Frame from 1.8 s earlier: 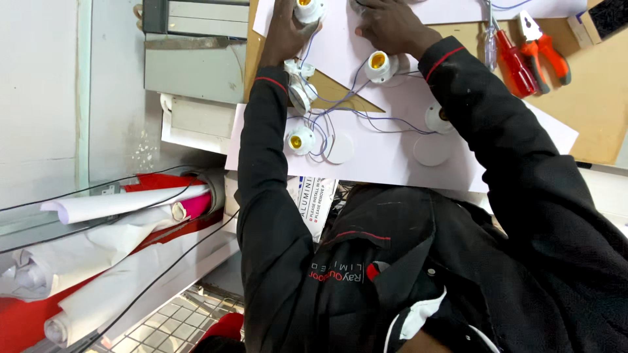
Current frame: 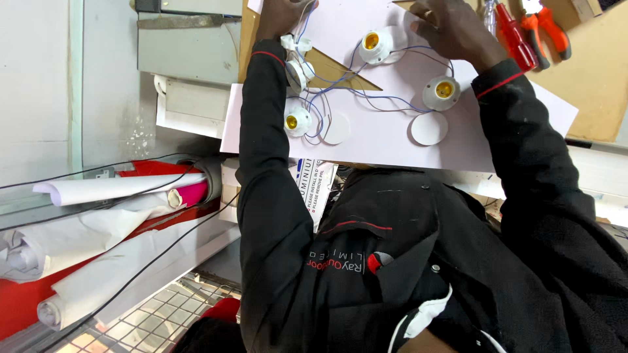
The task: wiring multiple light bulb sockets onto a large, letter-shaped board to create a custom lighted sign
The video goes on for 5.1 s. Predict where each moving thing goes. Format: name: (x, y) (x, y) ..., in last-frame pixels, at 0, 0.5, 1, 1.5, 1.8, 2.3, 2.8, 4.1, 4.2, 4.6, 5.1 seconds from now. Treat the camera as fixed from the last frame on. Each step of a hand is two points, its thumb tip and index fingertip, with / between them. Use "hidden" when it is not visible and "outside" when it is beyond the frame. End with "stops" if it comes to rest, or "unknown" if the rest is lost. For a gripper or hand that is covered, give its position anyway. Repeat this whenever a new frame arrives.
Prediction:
right hand: (413, 24)/(414, 10) (421, 29)/(415, 14) (429, 22)/(417, 11) outside/(567, 3) outside/(582, 3) (593, 8)/(592, 14) outside outside outside outside outside

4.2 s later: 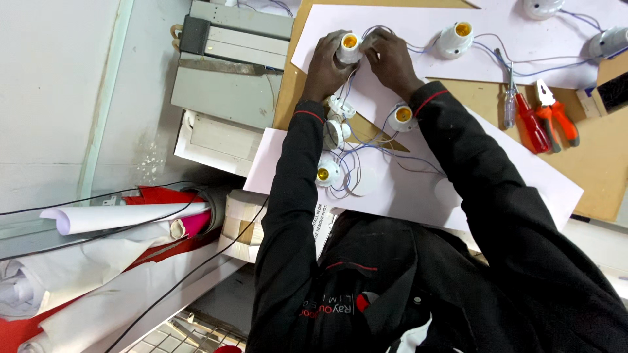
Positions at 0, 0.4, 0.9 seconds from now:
right hand: (367, 47)/(361, 48) (374, 53)/(366, 44) (512, 54)/(514, 58)

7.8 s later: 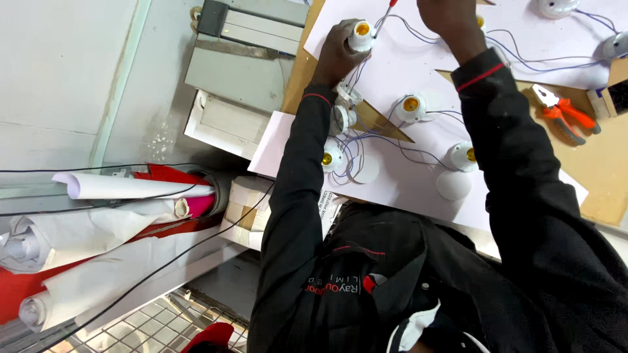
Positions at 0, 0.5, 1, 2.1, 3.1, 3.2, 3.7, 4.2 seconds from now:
red-handled screwdriver: hidden hidden hidden (567, 78) (621, 65) (624, 65) outside (617, 51)

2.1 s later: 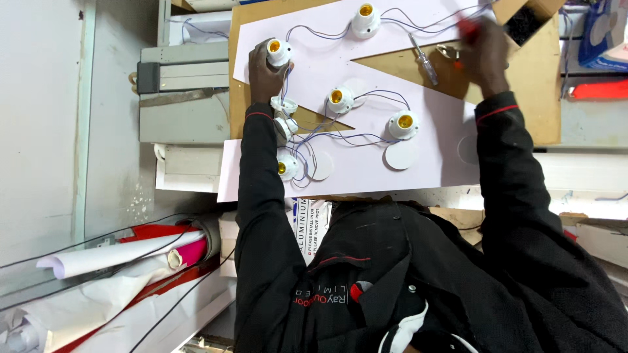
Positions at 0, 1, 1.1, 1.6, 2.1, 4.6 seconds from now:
red-handled screwdriver: (467, 27) (511, 2) (512, 1) outside outside hidden
left hand: (290, 64)/(273, 40) (287, 65)/(269, 43) (287, 65)/(268, 43) (287, 66)/(270, 45) (288, 68)/(271, 45) (255, 59)/(244, 45)
right hand: (454, 39)/(470, 39) (513, 22)/(521, 14) (510, 18)/(518, 12) (521, 9)/(525, 1) (453, 4)/outside unknown

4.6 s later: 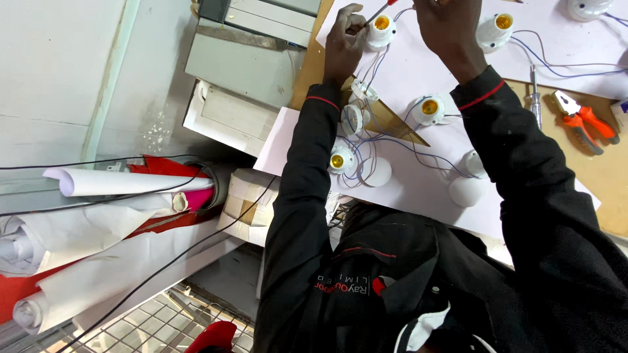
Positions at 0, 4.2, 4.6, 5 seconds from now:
left hand: (365, 31)/(361, 9) (358, 33)/(361, 23) (359, 31)/(362, 21) (372, 38)/(375, 11)

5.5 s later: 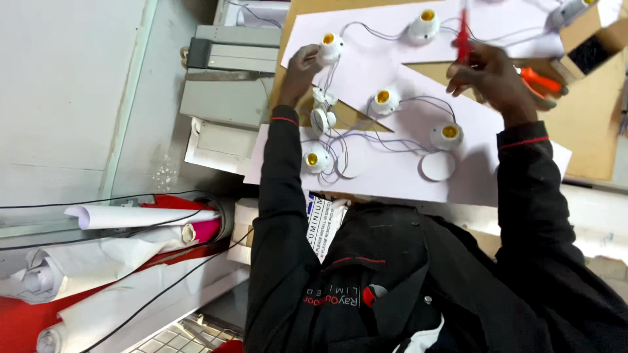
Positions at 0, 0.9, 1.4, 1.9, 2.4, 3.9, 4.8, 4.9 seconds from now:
red-handled screwdriver: (462, 44) (614, 82) (567, 101) stops
white bulb socket: (331, 47) (345, 56) hidden hidden hidden hidden hidden hidden
white bulb socket: (322, 120) (322, 120) (322, 120) (320, 123) (302, 119) (503, 136) (496, 137) (497, 138)
white bulb socket: (315, 158) (315, 158) (315, 158) (315, 158) (319, 157) (448, 146) stops
white bulb socket: (446, 135) (446, 135) (446, 135) (446, 135) (446, 135) (533, 129) (563, 125) (563, 125)
left hand: (324, 62)/(321, 49) (363, 80)/(358, 70) (330, 121)/(324, 114) (335, 137)/(312, 108) (315, 120)/(294, 110) (515, 150)/(506, 118) (489, 156)/(504, 139) (483, 157)/(501, 142)
right hand: (456, 70)/(455, 55) (614, 104)/outside (591, 124)/(604, 110) (414, 135)/(412, 126) (318, 178)/(318, 146) (540, 148)/(557, 123) (504, 151)/(499, 129) (504, 149)/(499, 126)

